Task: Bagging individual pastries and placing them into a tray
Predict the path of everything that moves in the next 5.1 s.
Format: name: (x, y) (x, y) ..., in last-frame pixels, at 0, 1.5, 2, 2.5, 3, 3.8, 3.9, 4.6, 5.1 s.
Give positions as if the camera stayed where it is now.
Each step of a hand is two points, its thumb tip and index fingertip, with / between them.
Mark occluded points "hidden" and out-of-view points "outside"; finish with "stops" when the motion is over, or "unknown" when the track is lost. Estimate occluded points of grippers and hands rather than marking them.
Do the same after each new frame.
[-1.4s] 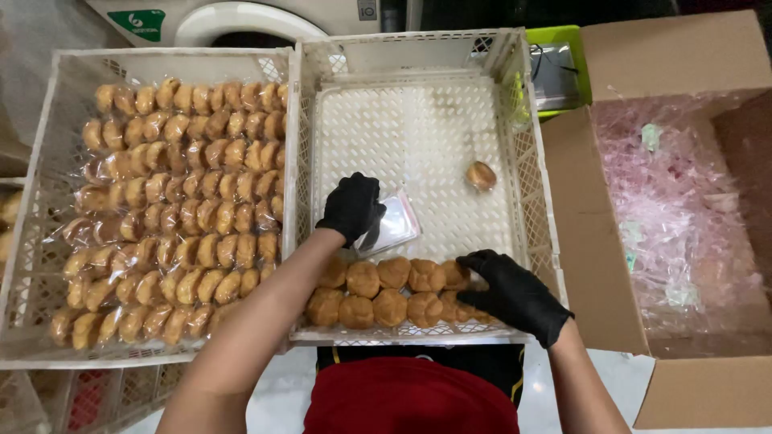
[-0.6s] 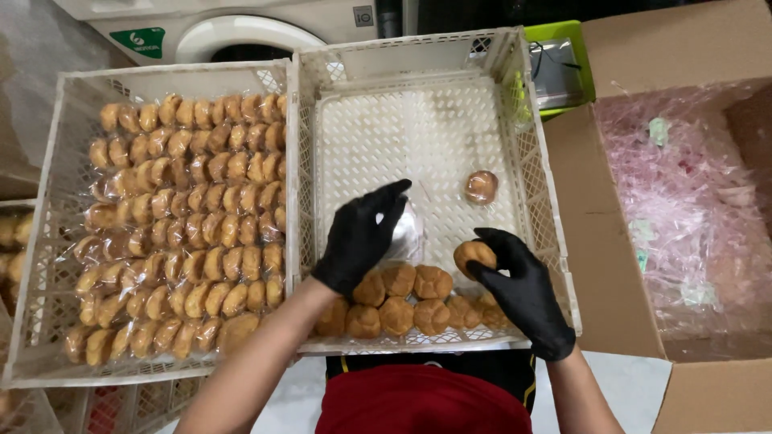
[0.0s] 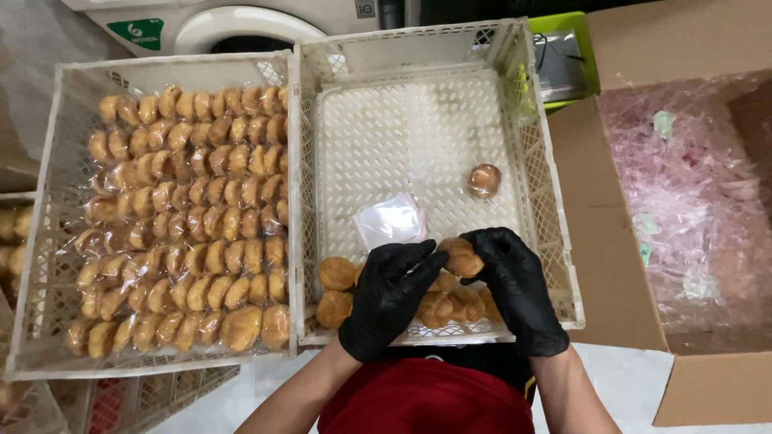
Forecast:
round golden pastry: (460, 257) (447, 314) (439, 288) (445, 282) (444, 312) (454, 181) stops
round golden pastry: (491, 305) (491, 305) (491, 305) (491, 305) (491, 305) (491, 305) (491, 305) (495, 265) (456, 251)
small clear plastic bag: (434, 256) (447, 308) (439, 286) (447, 280) (444, 307) (454, 182) stops
small clear plastic bag: hidden hidden hidden hidden hidden hidden hidden (399, 220) (418, 250)
left hand: (436, 270)/(446, 256) (461, 293)/(465, 254) (438, 261)/(438, 222) (439, 246)/(452, 236) (423, 286)/(433, 275) (392, 220)/(393, 186) (392, 211)/(389, 191) (399, 217)/(399, 210) (416, 254)/(420, 241)
right hand: (478, 243)/(477, 234) (462, 263)/(466, 254) (676, 146)/(694, 128) (466, 282)/(474, 256) (468, 284)/(459, 285) (465, 276)/(463, 260) (469, 295)/(466, 270) (484, 276)/(485, 256) (463, 241)/(471, 219)

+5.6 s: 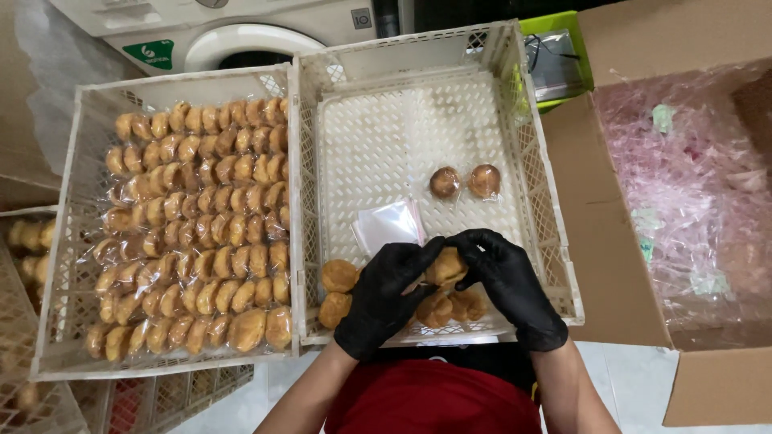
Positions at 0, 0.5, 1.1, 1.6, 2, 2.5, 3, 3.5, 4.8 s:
round golden pastry: (445, 264) (438, 271) (424, 293) (438, 312) (432, 302) (429, 282) (441, 291) (440, 310) (449, 153)
small clear plastic bag: (435, 264) (431, 275) (428, 290) (438, 306) (433, 300) (429, 282) (441, 288) (438, 304) (449, 153)
left hand: (435, 279)/(436, 251) (440, 290)/(428, 250) (443, 292)/(439, 268) (459, 296)/(448, 251) (437, 273)/(443, 238) (413, 250)/(434, 231) (431, 268)/(443, 249) (430, 323)/(428, 267) (388, 212)/(393, 203)
right hand: (462, 248)/(455, 238) (446, 282)/(451, 268) (457, 282)/(453, 280) (450, 271)/(456, 251) (617, 258)/(608, 256) (708, 257)/(685, 242) (481, 264)/(475, 254) (458, 286)/(456, 262) (462, 287)/(464, 262)

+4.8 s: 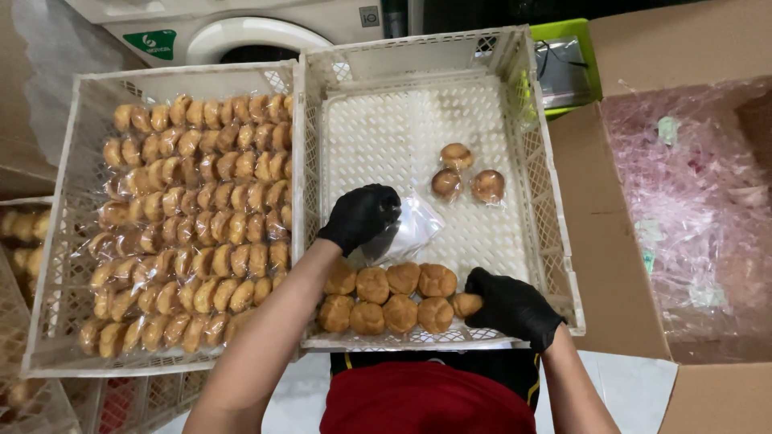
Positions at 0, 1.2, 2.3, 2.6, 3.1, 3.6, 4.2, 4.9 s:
round golden pastry: (467, 305) (450, 267) (436, 302) (430, 302) (455, 318) (449, 297) (444, 306) (494, 144)
small clear plastic bag: (408, 217) (435, 273) (439, 301) (434, 301) (455, 316) (449, 296) (445, 303) (494, 144)
left hand: (392, 213)/(397, 204) (441, 291)/(426, 255) (457, 317)/(450, 272) (458, 311)/(452, 266) (461, 300)/(467, 259) (435, 271)/(450, 241) (449, 307)/(458, 281) (417, 227)/(406, 210)
right hand: (465, 292)/(468, 267) (467, 279)/(474, 251) (470, 310)/(455, 294) (466, 298)/(450, 292) (567, 276)/(570, 269) (734, 291)/(715, 260) (476, 303)/(477, 275) (470, 249)/(472, 246)

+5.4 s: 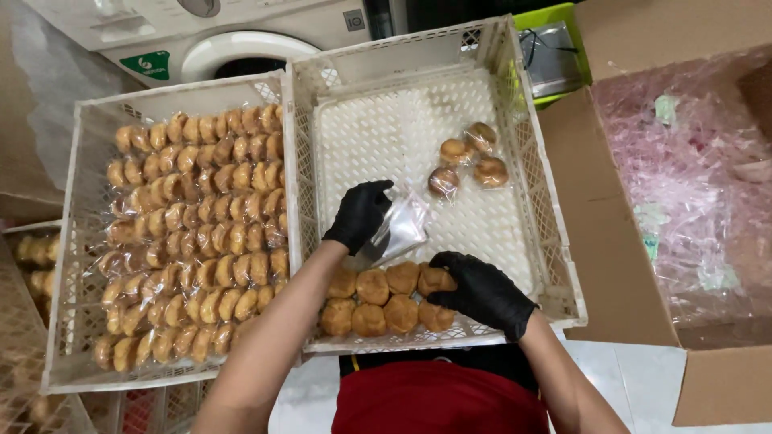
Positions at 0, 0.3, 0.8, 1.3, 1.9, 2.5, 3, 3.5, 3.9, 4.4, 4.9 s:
round golden pastry: (435, 281) (434, 275) (454, 245) (452, 263) (432, 260) (428, 283) (424, 296) (424, 289) (426, 281) (437, 292) (295, 265)
small clear plastic bag: (403, 215) (404, 213) (407, 218) (432, 261) (423, 266) (431, 278) (425, 291) (425, 286) (426, 280) (437, 289) (292, 263)
left hand: (389, 201)/(390, 185) (396, 204)/(398, 188) (405, 205)/(406, 197) (418, 260)/(429, 245) (421, 282)/(419, 256) (434, 293)/(433, 267) (447, 284)/(436, 247) (431, 275)/(429, 235) (407, 252)/(427, 227) (432, 290)/(441, 256) (297, 271)/(276, 224)
right hand: (426, 295)/(428, 262) (433, 289)/(426, 255) (442, 258)/(450, 222) (463, 244)/(472, 240) (449, 273)/(452, 247) (451, 281)/(444, 270) (432, 257)/(436, 243) (708, 211)/(699, 234) (606, 220)/(591, 223) (465, 280)/(462, 258) (574, 221)/(572, 203)

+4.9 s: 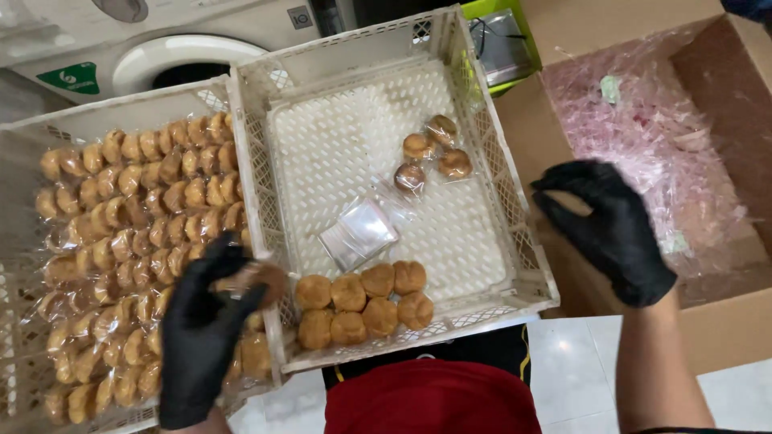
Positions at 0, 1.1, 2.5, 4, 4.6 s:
round golden pastry: (262, 283) (111, 240) stops
round golden pastry: (415, 310) (415, 310) (410, 312) (435, 269) (411, 287)
small clear plastic bag: (259, 281) (111, 240) stops
small clear plastic bag: hidden hidden (372, 232) (416, 274) (407, 290)
left hand: (264, 291)/(234, 244) (342, 229)/(341, 206) (355, 218)/(368, 210) (416, 283)/(422, 269) (418, 303)/(400, 277)

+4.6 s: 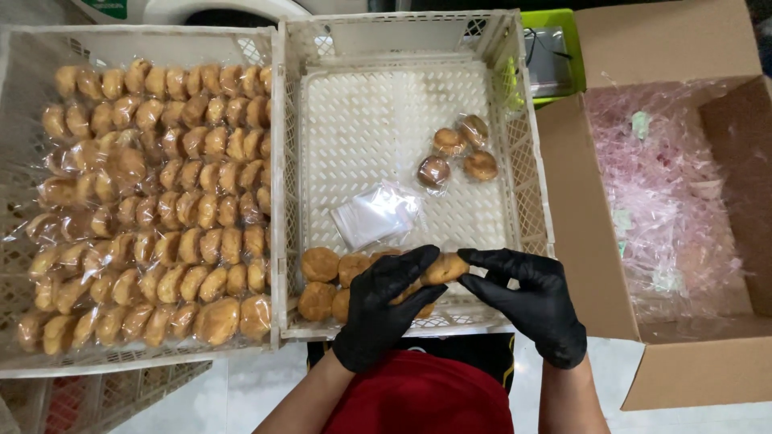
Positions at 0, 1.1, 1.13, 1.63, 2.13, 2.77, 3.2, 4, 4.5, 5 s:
round golden pastry: (444, 269) (436, 295) (437, 295) (435, 289) (434, 285) (471, 313) (457, 287) (451, 289) (436, 342) (456, 177)
small clear plastic bag: (434, 272) (439, 293) (440, 292) (439, 286) (436, 284) (472, 313) (459, 286) (454, 287) (434, 342) (456, 177)
left hand: (442, 288)/(432, 258) (445, 292)/(432, 253) (445, 291)/(433, 255) (445, 275)/(437, 253) (434, 267)/(432, 237) (481, 303)/(482, 256) (457, 283)/(457, 239) (438, 278)/(444, 263) (435, 319)/(441, 287) (394, 213)/(378, 191)
right hand: (462, 280)/(466, 257) (485, 220)/(488, 221) (484, 221)/(487, 220) (470, 227)/(475, 217) (700, 200)/(687, 181) (482, 262)/(486, 254) (735, 251)/(752, 247) (469, 298)/(481, 274) (472, 295)/(466, 291) (402, 267)/(405, 241)

